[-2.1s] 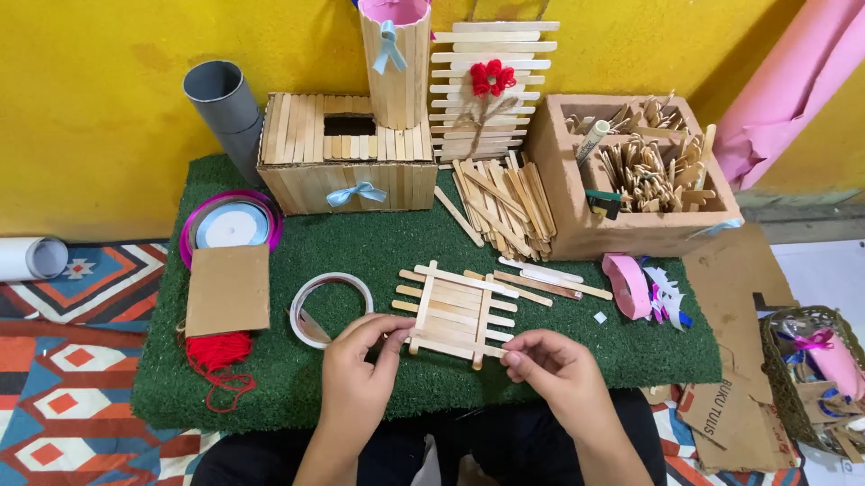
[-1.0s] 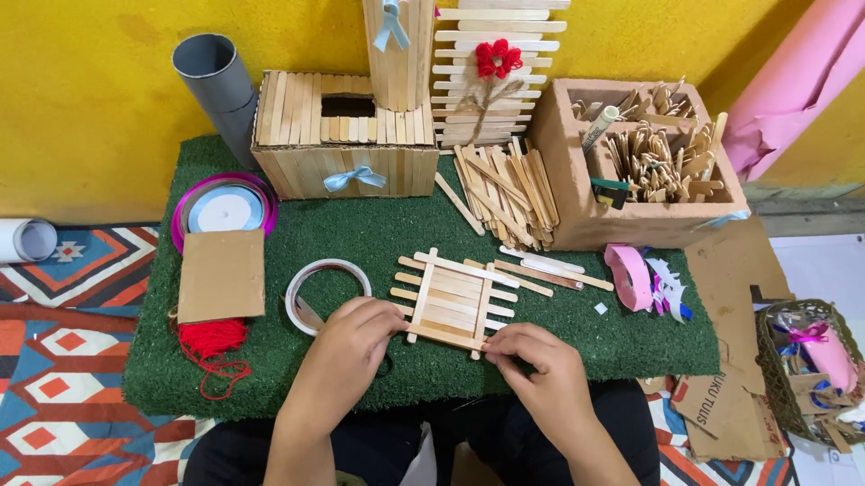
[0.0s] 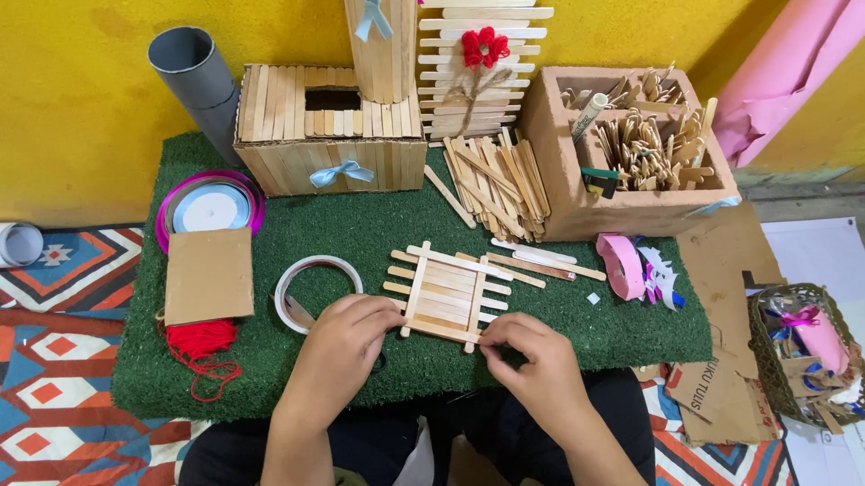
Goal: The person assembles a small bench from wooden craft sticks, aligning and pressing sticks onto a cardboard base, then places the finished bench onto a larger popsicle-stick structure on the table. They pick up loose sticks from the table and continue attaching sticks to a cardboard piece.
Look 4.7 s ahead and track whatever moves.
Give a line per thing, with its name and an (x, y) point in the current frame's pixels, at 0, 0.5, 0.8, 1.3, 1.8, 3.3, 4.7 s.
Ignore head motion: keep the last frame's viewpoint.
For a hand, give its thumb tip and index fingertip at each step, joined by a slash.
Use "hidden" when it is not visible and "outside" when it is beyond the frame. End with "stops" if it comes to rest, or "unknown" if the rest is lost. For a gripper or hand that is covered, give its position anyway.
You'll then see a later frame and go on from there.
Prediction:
wooden craft stick: (441, 331) (439, 330) (438, 331) (441, 330) (441, 329) (462, 337) (474, 327)
left hand: (383, 336)/(402, 320) (384, 335)/(405, 308) (385, 338)/(403, 309) (395, 332)/(409, 316) (395, 332)/(409, 314) (446, 358)/(458, 319) (378, 342)/(387, 285)
right hand: (488, 356)/(486, 348) (485, 357)/(479, 339) (480, 353)/(475, 341) (483, 358)/(478, 336) (484, 351)/(475, 339) (490, 365)/(478, 327) (519, 292)/(510, 275)

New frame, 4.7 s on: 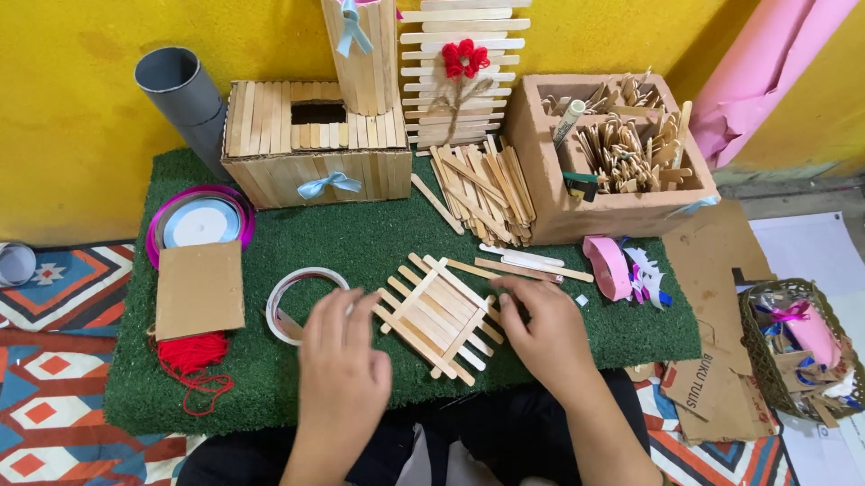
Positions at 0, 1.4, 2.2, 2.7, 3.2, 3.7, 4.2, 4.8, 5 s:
small slatted craft-stick bench: (438, 317) (434, 351) (427, 314) (443, 306) (424, 286) (429, 293) (436, 311) stops
wooden craft stick: (464, 336) (479, 350) (457, 283) (444, 267) (423, 241) (428, 252) (426, 275) stops
left hand: (369, 353)/(376, 297) (404, 342)/(411, 332) (398, 338)/(387, 313) (409, 342)/(410, 332) (388, 327)/(396, 312) (402, 340)/(398, 318) (342, 339)/(346, 294) (313, 333)/(291, 294) (313, 335)/(286, 296)
right hand: (506, 300)/(497, 284) (476, 377)/(476, 375) (525, 301)/(496, 277) (490, 337)/(489, 293) (523, 297)/(483, 283) (487, 318)/(480, 310) (482, 317)/(510, 287) (557, 289)/(549, 271) (559, 286)/(558, 281)

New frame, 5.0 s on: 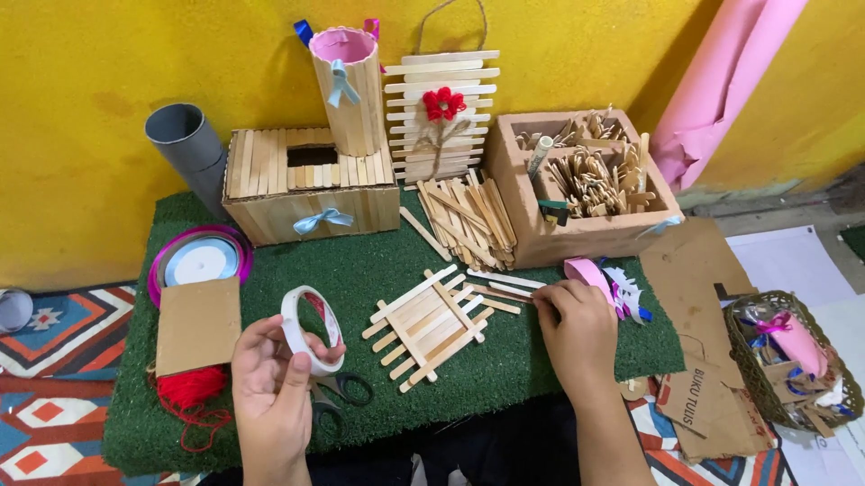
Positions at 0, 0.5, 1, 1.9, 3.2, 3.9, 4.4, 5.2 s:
white tape roll: (312, 328) (320, 308) stops
wooden craft stick: (524, 293) (496, 268) (438, 366) (418, 362) (418, 344) (455, 336) (431, 356) (434, 356)
left hand: (307, 357)/(281, 320) (350, 338)/(342, 290) (436, 398)/(409, 338) (419, 369)/(419, 360) (394, 356)/(395, 346) (431, 386)/(413, 346) (403, 386)/(404, 361) (401, 384)/(401, 374)
right hand: (541, 301)/(540, 297) (537, 306)/(530, 288) (469, 387)/(462, 375) (447, 376)/(440, 361) (496, 329)/(483, 322) (512, 323)/(505, 315) (488, 346)/(479, 336) (485, 349)/(474, 337)

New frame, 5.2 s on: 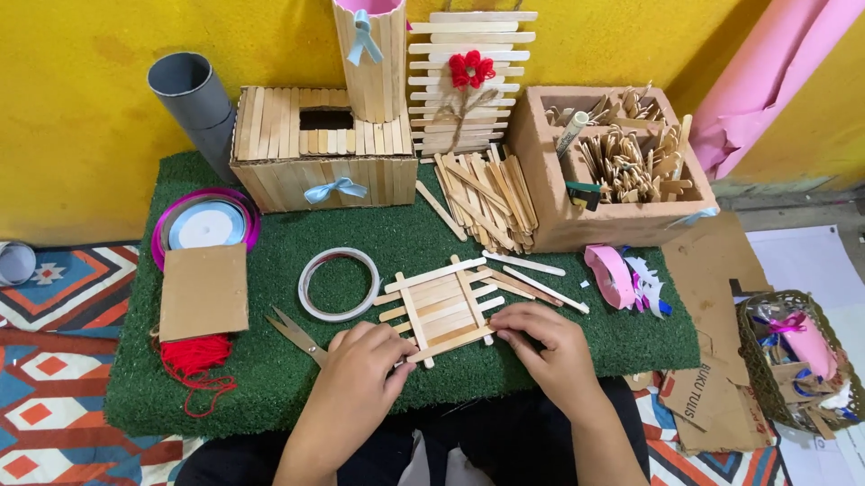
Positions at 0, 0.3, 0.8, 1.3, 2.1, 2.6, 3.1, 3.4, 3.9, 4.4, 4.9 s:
small slatted craft-stick bench: (441, 308) (441, 308) (441, 308) (441, 308) (441, 308) (441, 308) (450, 311) stops
wooden craft stick: (435, 274) (435, 274) (435, 274) (435, 274) (435, 274) (435, 274) (443, 283) stops
wooden craft stick: (451, 343) (454, 343) (452, 344) (452, 342) (455, 341) (454, 343) (458, 334) (457, 333) (458, 326) (469, 336) (463, 331)
left hand: (414, 368)/(414, 358) (414, 368)/(414, 359) (414, 367)/(414, 356) (413, 364)/(415, 359) (413, 367)/(417, 358) (415, 367)/(422, 350) (416, 356)/(424, 334) (413, 346)/(417, 331) (414, 347)/(420, 328) (434, 363)/(436, 340) (422, 352)/(429, 332)
right hand: (502, 336)/(492, 324) (510, 335)/(493, 322) (507, 335)/(494, 323) (503, 336)/(494, 323) (501, 337)/(496, 324) (504, 338)/(496, 327) (509, 329)/(505, 324) (508, 332)/(503, 323) (485, 359)/(502, 311) (505, 335)/(507, 324) (488, 345)/(504, 314)

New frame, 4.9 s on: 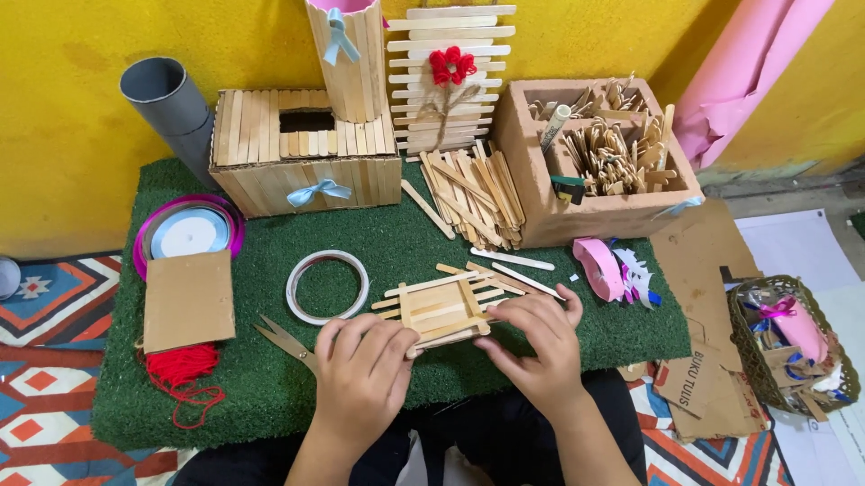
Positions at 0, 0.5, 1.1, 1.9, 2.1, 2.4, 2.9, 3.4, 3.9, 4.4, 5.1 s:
small slatted craft-stick bench: (439, 309) (438, 312) (438, 326) (435, 334) stops
wooden craft stick: (447, 331) (446, 338) (451, 360) (444, 369) stops
wooden craft stick: (532, 283) (532, 283) (532, 283) (533, 283) (537, 281) (485, 332) (424, 346) (406, 332) (427, 331) (438, 355) (420, 295)
left hand: (408, 353)/(413, 332) (407, 354)/(416, 333) (441, 441)/(432, 359) (441, 380)/(428, 337) (446, 379)/(421, 341) (440, 372)/(420, 321) (376, 344)/(382, 334) (359, 343)/(358, 332) (380, 340)/(384, 331) (410, 385)/(403, 361) (378, 324)/(384, 292)
right hand: (475, 343)/(489, 312) (479, 338)/(476, 328) (477, 419)/(478, 336) (550, 297)/(545, 283) (566, 296)/(563, 291) (514, 347)/(503, 341) (514, 342)/(495, 326) (569, 304)/(566, 288) (503, 327)/(485, 306) (497, 339)/(494, 334) (469, 289)/(463, 280)

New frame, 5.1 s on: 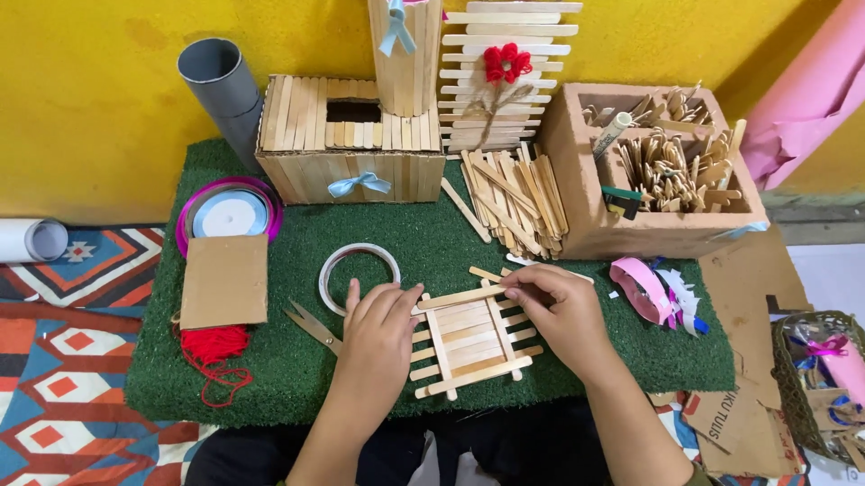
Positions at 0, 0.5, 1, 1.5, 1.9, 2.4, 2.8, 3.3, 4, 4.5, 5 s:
small slatted craft-stick bench: (469, 339) (469, 339) (469, 339) (469, 339) (469, 339) (469, 339) (469, 339) (469, 339) (470, 344) (467, 303) (450, 319)
wooden craft stick: (474, 377) (474, 377) (474, 377) (474, 377) (474, 377) (474, 377) (474, 377) (474, 377) (477, 381) (425, 296) (423, 291)
wooden craft stick: (461, 297) (457, 300) (459, 298) (457, 298) (461, 299) (462, 299) (461, 302) (462, 300) (457, 305) (510, 309) (483, 344)
left hand: (414, 322)/(423, 291) (412, 323)/(425, 297) (413, 323)/(427, 304) (414, 322)/(426, 301) (400, 329)/(422, 287) (416, 320)/(424, 300) (416, 318)/(423, 306) (427, 335)/(434, 304) (417, 345)/(443, 294) (427, 335)/(430, 296) (404, 324)/(414, 310)
right hand: (510, 295)/(504, 285) (500, 297)/(495, 293) (503, 297)/(494, 288) (502, 299)/(493, 290) (504, 302)/(497, 287) (514, 303)/(508, 292) (509, 304)/(503, 297) (509, 316)/(493, 301) (477, 325)/(461, 304) (502, 303)/(497, 284) (498, 312)/(489, 317)

